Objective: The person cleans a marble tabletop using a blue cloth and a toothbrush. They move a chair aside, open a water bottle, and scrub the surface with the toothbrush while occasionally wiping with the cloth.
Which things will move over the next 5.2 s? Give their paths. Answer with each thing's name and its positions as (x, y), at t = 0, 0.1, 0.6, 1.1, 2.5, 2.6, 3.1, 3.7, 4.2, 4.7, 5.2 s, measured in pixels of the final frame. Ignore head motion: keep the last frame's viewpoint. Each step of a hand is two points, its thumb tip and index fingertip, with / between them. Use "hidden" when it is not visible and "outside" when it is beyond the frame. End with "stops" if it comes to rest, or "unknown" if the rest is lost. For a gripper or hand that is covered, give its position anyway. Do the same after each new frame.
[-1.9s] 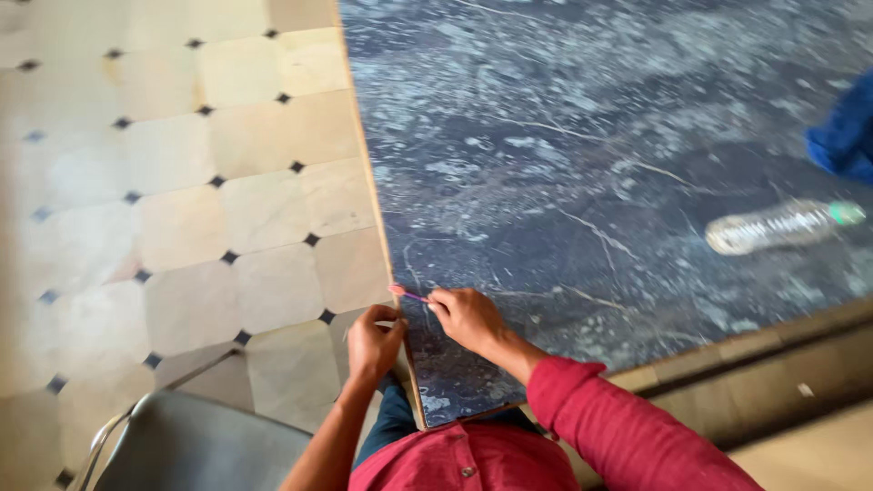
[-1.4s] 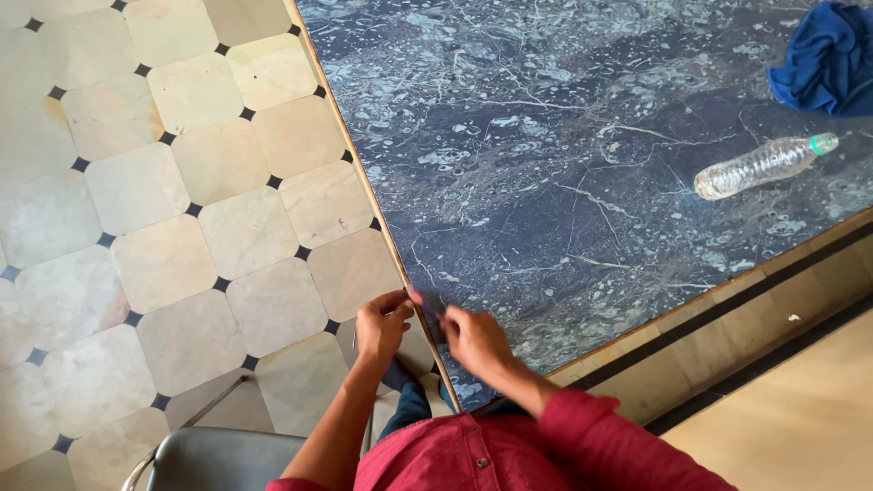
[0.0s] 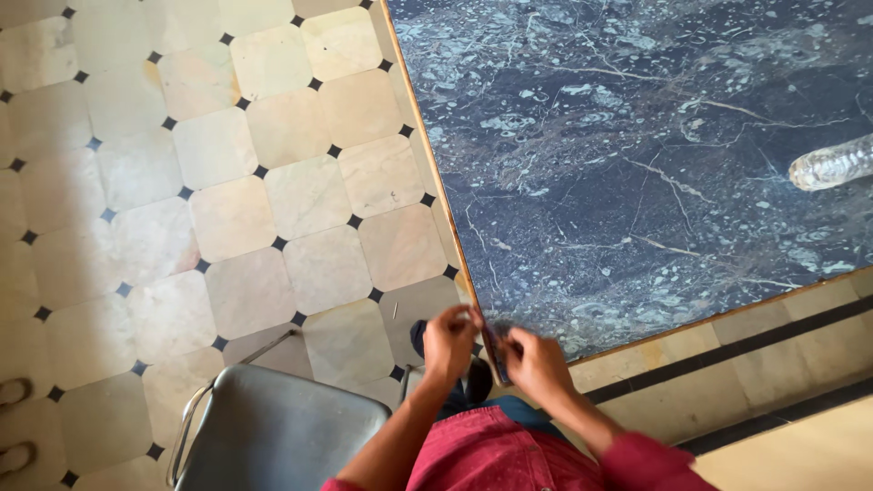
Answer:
purple toothbrush with pink head: (491, 333) (487, 310) (528, 398) (535, 406) (442, 246) (443, 234) (431, 189) (506, 147) (649, 297) (493, 199) (488, 215)
left hand: (477, 321)/(470, 309) (474, 296)/(467, 288) (507, 378)/(506, 373) (517, 388)/(505, 376) (428, 211)/(430, 211) (423, 207)/(425, 206) (416, 160)/(411, 157) (435, 146)/(418, 128) (422, 108)/(420, 65) (430, 94)/(439, 54) (400, 49)/(409, 24)
right hand: (502, 342)/(509, 346) (497, 321)/(505, 326) (535, 408)/(543, 410) (544, 420)/(552, 421) (447, 250)/(462, 244) (441, 244)/(454, 251) (436, 196)/(447, 206) (505, 166)/(504, 171) (638, 305)/(634, 319) (484, 211)/(485, 224) (451, 225)/(470, 225)

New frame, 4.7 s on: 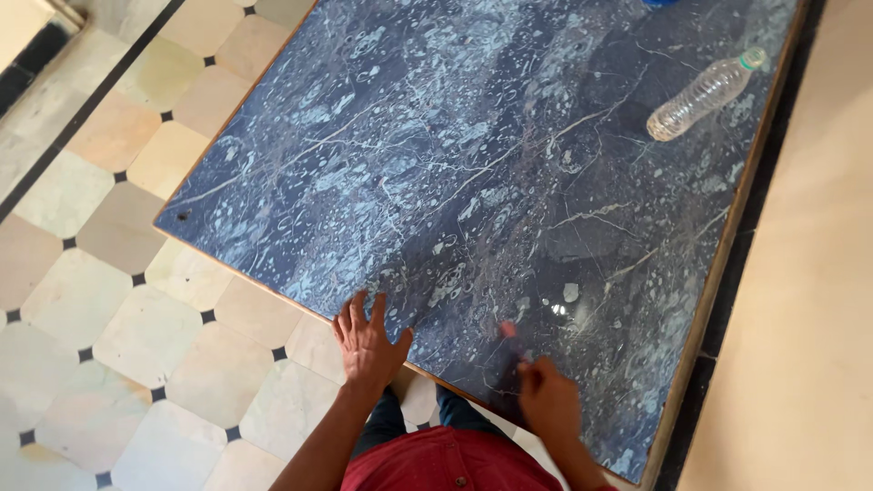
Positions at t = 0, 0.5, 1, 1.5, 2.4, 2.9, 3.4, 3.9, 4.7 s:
purple toothbrush with pink head: (520, 349) (523, 358) (528, 356) (417, 340) (548, 340) (340, 270) (612, 322) (300, 202) (438, 228)
left hand: (407, 333)/(382, 295) (348, 322)/(333, 293) (310, 311)/(303, 284) (310, 301)/(300, 281) (312, 290)/(298, 275) (297, 266)/(279, 246) (246, 222)/(229, 203) (233, 206)/(219, 195) (231, 202)/(219, 195)
right hand: (526, 368)/(534, 375) (507, 394)/(519, 379) (517, 372)/(521, 368) (419, 364)/(426, 372) (532, 354)/(537, 352) (351, 289)/(353, 289) (608, 311)/(615, 343) (305, 232)/(304, 223) (425, 241)/(433, 246)

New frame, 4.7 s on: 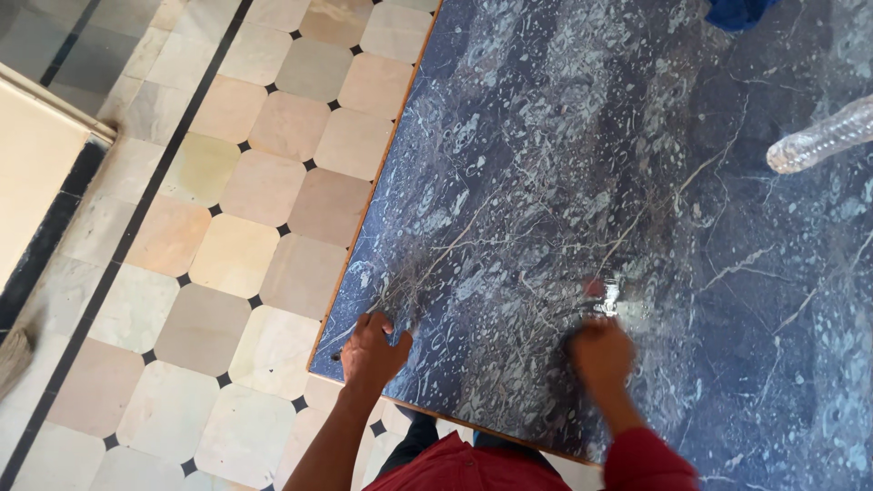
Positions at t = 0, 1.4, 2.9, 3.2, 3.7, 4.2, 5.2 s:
purple toothbrush with pink head: (597, 308) (478, 359) (553, 414) (431, 376) (529, 397) (469, 384) (478, 419)
left hand: (403, 335)/(387, 328) (397, 338)/(388, 325) (356, 353)/(358, 342) (356, 360)/(357, 346) (348, 348)/(343, 332) (361, 343)/(349, 330) (348, 374)/(346, 346)
right hand: (589, 325)/(595, 327) (487, 385)/(491, 373) (547, 426)/(549, 441) (427, 396)/(434, 395) (525, 413)/(526, 422) (461, 400)/(465, 411) (467, 438)/(475, 440)

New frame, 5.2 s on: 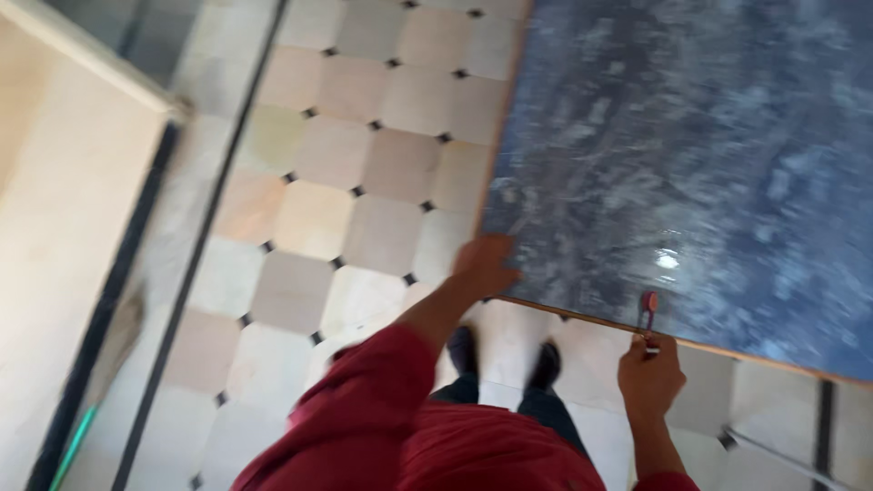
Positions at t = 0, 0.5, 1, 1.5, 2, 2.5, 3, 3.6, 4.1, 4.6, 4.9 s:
purple toothbrush with pink head: (649, 322) (552, 303) (625, 291) (568, 261) (717, 302) (548, 279) (630, 279) (484, 266) (478, 235) (469, 234) (465, 244)
left hand: (520, 276)/(513, 250) (496, 245)/(472, 242) (489, 241)/(469, 239) (487, 245)/(470, 240) (481, 249)/(463, 245) (482, 245)/(464, 244) (489, 247)/(474, 244) (460, 246)/(465, 242) (451, 249)/(455, 239) (451, 246)/(453, 241) (450, 239)/(451, 238)
right hand: (639, 340)/(645, 343) (554, 320)/(561, 325) (622, 306)/(623, 308) (575, 280)/(578, 280) (710, 313)/(712, 324) (559, 296)/(561, 296) (629, 295)/(635, 307) (486, 278)/(494, 285) (481, 246)/(488, 256) (474, 245)/(479, 255) (469, 260)/(475, 266)

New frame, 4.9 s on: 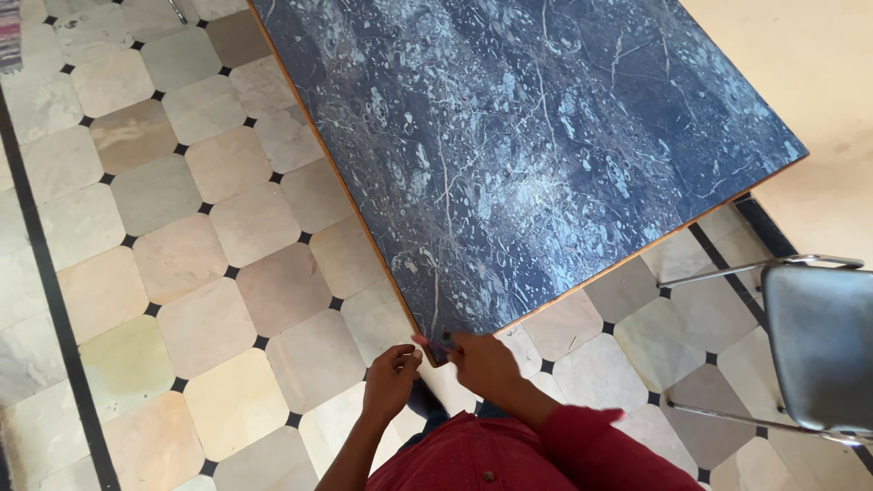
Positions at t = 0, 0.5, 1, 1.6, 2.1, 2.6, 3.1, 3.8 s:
purple toothbrush with pink head: (436, 345) (422, 322) (475, 324) (536, 222) (489, 219) (543, 187) (469, 221) (471, 338)
left hand: (419, 351)/(414, 348) (426, 348)/(415, 343) (429, 350)/(414, 342) (435, 344)/(416, 336) (438, 340)/(413, 329) (430, 322)/(406, 325) (410, 345)/(393, 333) (319, 366)/(309, 355)
right hand: (451, 355)/(458, 356) (436, 330)/(445, 329) (500, 336)/(495, 337) (548, 239)/(546, 241) (507, 234)/(505, 235) (552, 202)/(550, 206) (480, 241)/(480, 234) (480, 353)/(483, 353)

